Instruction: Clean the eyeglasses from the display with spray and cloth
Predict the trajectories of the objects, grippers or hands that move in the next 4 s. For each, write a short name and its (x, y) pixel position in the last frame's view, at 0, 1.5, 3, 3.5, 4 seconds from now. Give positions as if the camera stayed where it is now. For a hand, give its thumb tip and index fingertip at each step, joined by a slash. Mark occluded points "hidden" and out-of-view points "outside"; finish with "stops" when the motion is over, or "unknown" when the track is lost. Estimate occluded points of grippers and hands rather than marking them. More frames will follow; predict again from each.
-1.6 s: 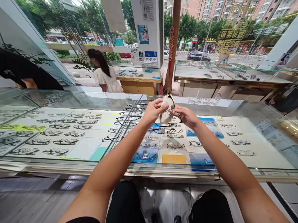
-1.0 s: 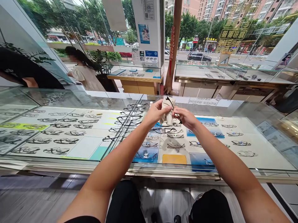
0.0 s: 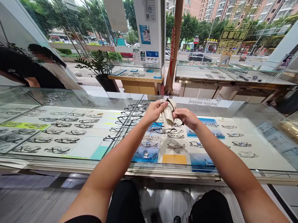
black-rimmed eyeglasses: (170, 106) (177, 102) (178, 102) (182, 103) (193, 98)
beige cleaning cloth: (168, 115) (172, 118) (169, 114) (172, 118) (185, 136)
left hand: (169, 102)/(169, 108) (178, 109)/(176, 116) (177, 107)/(176, 109) (175, 104)/(171, 115) (188, 129)/(182, 131)
right hand: (173, 113)/(175, 118) (177, 105)/(177, 108) (175, 108)/(178, 107) (183, 101)/(186, 102) (194, 96)/(196, 97)

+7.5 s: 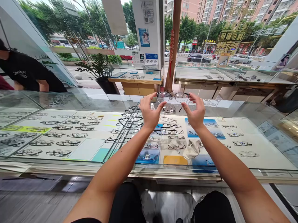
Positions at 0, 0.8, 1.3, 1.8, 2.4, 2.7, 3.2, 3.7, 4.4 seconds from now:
right hand: (181, 103)/(187, 93) (183, 102)/(187, 91) (182, 103)/(186, 92) (182, 103)/(186, 92) (182, 103)/(187, 91) (182, 103)/(186, 92) (183, 103)/(188, 91) (181, 105)/(185, 92) (187, 101)/(185, 93)

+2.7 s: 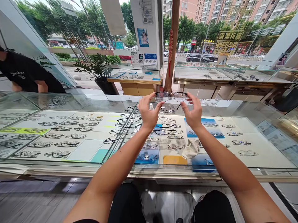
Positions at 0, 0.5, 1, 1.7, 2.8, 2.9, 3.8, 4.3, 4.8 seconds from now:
black-rimmed eyeglasses: (171, 97) (172, 97) (170, 97) (168, 98) (168, 101) (168, 101) (165, 103) (169, 107) (170, 108)
left hand: (165, 102)/(157, 94) (165, 102)/(156, 93) (167, 103)/(154, 93) (166, 104)/(152, 93) (167, 106)/(155, 94) (167, 105)/(155, 94) (168, 106)/(156, 95) (173, 110)/(165, 97) (173, 111)/(166, 97)
right hand: (181, 103)/(185, 92) (182, 103)/(186, 91) (179, 105)/(184, 92) (186, 100)/(183, 93) (185, 97)/(182, 98) (185, 97)/(182, 98) (180, 101)/(178, 102) (174, 107)/(174, 111) (174, 108)/(174, 111)

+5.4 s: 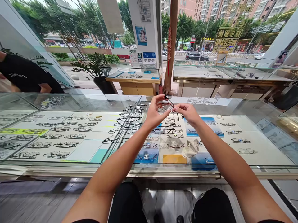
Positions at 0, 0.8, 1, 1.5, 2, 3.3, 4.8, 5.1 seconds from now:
black-rimmed eyeglasses: (169, 108) (168, 104) (168, 106) (169, 107) (170, 108) (169, 116) stops
left hand: (172, 110)/(165, 96) (174, 107)/(172, 111) (171, 107)/(169, 109) (166, 108)/(166, 108) (165, 109)/(165, 109) (163, 118)/(164, 119) (164, 114)/(163, 116) (164, 113)/(163, 115)
right hand: (173, 108)/(173, 111) (172, 107)/(170, 108) (171, 109)/(169, 109) (176, 104)/(177, 105) (179, 105)/(180, 108) (178, 113)/(178, 117) (176, 112)/(172, 112) (179, 106)/(174, 107)

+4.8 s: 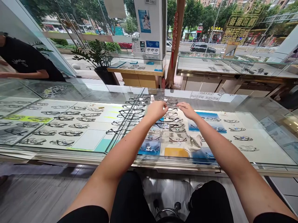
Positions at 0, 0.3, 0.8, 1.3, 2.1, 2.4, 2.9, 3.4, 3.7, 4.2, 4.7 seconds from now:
dark thin-framed eyeglasses: (171, 104) (173, 100) (172, 97) (174, 96) (176, 99) (176, 99) (174, 98) (177, 101) (178, 100) (172, 99) (169, 95)
left hand: (167, 107)/(166, 109) (167, 107)/(166, 109) (169, 101)/(169, 99) (173, 98)/(171, 101) (177, 100)/(174, 102) (175, 100)/(173, 101) (173, 101)/(172, 103) (179, 104)/(175, 105) (179, 103)/(175, 105) (176, 98)/(171, 101) (172, 94)/(167, 98)
right hand: (179, 106)/(174, 106) (183, 100)/(178, 101) (183, 98)/(174, 96) (179, 99)/(177, 96) (176, 100)/(177, 104) (178, 99)/(178, 102) (194, 92)/(192, 92) (178, 101)/(191, 88) (182, 102)/(187, 88) (186, 103)/(185, 91) (185, 104)/(183, 95)

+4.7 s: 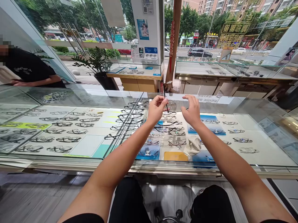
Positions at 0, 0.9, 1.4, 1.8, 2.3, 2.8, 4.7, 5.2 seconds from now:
dark thin-framed eyeglasses: (167, 99) (174, 103) (182, 103) (182, 105) (178, 102) (173, 106) (183, 99) (191, 94)
small white spray bottle: (150, 104) (150, 104) (148, 105) (151, 97) (159, 103) (164, 104) (147, 105) (150, 107)
left hand: (170, 98)/(165, 102) (173, 104)/(171, 106) (154, 108)/(149, 96) (155, 99)/(152, 93) (155, 87)/(162, 105) (166, 96)/(166, 107) (153, 103)/(146, 98) (188, 125)/(186, 127)
right hand: (183, 107)/(181, 99) (171, 109)/(170, 107) (176, 103)/(175, 104) (177, 102)/(175, 103) (174, 105)/(171, 108) (171, 109)/(167, 113) (180, 98)/(176, 103) (189, 92)/(185, 97)

